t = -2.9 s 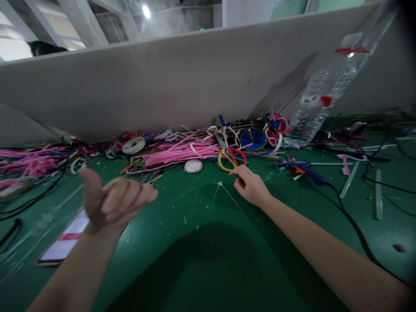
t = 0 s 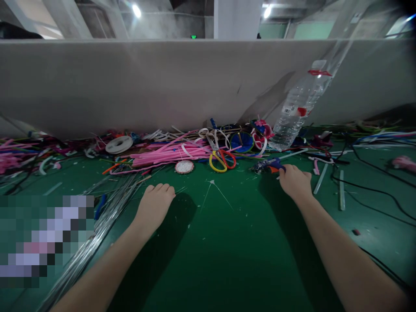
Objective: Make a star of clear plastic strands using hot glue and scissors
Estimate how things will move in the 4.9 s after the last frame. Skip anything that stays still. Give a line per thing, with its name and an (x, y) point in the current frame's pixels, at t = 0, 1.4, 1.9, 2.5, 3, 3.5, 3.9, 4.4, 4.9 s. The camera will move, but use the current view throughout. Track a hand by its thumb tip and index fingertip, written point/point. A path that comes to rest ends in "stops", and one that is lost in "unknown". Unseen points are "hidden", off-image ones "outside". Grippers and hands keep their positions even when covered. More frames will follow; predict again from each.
blue hot glue gun: (274, 166) (276, 168) (276, 168) (276, 168) (271, 166) (270, 167) (270, 162) (250, 164) (242, 161)
red and yellow scissors: (220, 156) (217, 156) (214, 146) (217, 148) stops
short clear plastic strand: (180, 191) hidden hidden hidden hidden hidden hidden hidden (204, 170)
left hand: (174, 194)/(172, 198) (172, 194)/(172, 198) (172, 195)/(172, 199) (171, 195)/(171, 197) (163, 185)/(163, 187) (187, 166)/(188, 166) (192, 173)/(196, 167) (189, 177)/(197, 169) (191, 177)/(198, 173)
right hand: (283, 169)/(283, 167) (221, 164)/(225, 162) (217, 152)/(222, 149) (231, 132)/(239, 135) (271, 165)/(282, 164) (269, 171)/(281, 171) (268, 168)/(278, 168) (250, 172)/(259, 167) (241, 170)/(248, 167)

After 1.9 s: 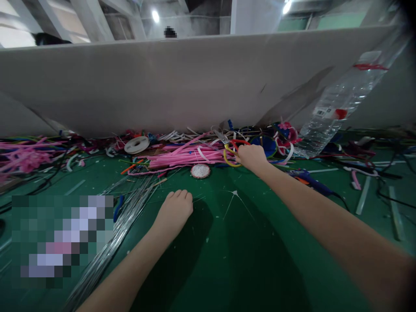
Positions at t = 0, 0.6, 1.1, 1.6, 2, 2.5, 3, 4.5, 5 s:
blue hot glue gun: (308, 179) (308, 179) (302, 177) (300, 177) (301, 172) (276, 173) (266, 170) (260, 169) (258, 169)
left hand: (190, 203)/(189, 206) (188, 202)/(188, 204) (181, 192)/(181, 194) (206, 172)/(206, 171) (210, 180)/(214, 172) (207, 184)/(215, 175) (209, 184)/(216, 180) (214, 182)/(218, 181) (212, 182)/(218, 181)
right hand: (237, 157)/(242, 154) (258, 137)/(265, 140) (303, 176)/(315, 175) (298, 182)/(312, 183) (299, 179)/(309, 180) (276, 183)/(286, 177) (265, 179)/(273, 176) (261, 179)/(267, 170) (261, 180)/(266, 170)

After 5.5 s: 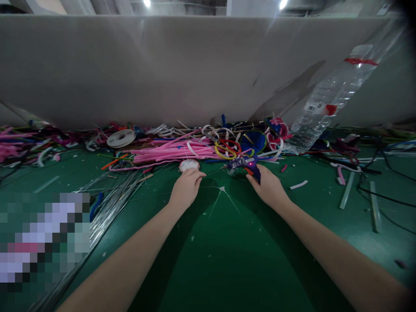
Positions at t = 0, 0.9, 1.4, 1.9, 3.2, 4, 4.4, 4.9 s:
short clear plastic strand: (213, 173) (213, 173) (213, 173) (213, 172) (212, 172) (212, 171) (211, 171) (207, 183)
left hand: (201, 178)/(206, 177) (200, 178)/(206, 176) (201, 177)/(206, 176) (200, 177)/(206, 175) (200, 176)/(206, 174) (199, 176)/(206, 174) (198, 175)/(205, 172) (194, 193)/(200, 189)

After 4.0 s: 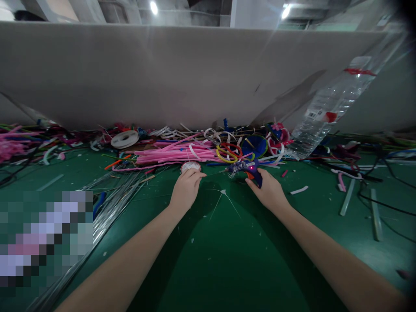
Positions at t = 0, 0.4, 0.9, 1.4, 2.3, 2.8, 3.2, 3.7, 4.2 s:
short clear plastic strand: (214, 174) (213, 174) (207, 184) (212, 194) stops
left hand: (201, 178)/(207, 176) (200, 177)/(207, 175) (196, 195)/(201, 192) (201, 204)/(207, 201) stops

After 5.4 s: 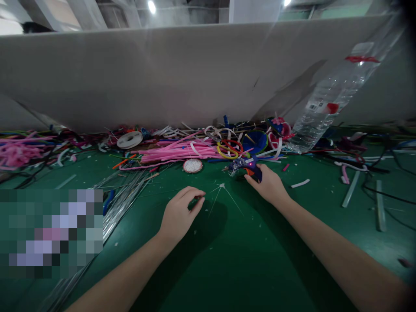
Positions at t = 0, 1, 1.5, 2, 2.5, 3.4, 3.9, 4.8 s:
left hand: (202, 200)/(206, 196) (172, 183)/(174, 174) (187, 167)/(188, 167) (194, 161)/(191, 165) (189, 157)/(190, 159) (200, 178)/(202, 178) stops

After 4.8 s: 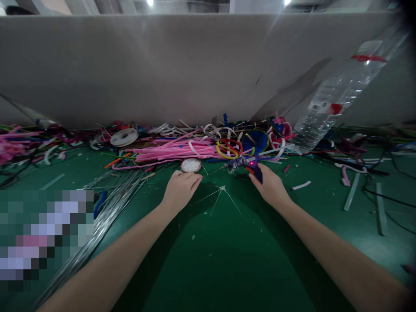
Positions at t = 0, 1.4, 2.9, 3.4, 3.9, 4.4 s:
short clear plastic strand: (212, 173) (211, 173) (228, 210) (227, 209) stops
left hand: (201, 180)/(203, 180) (201, 180)/(203, 180) (228, 229)/(229, 236) (228, 224)/(229, 232) (227, 222)/(228, 231) (227, 221)/(228, 231)

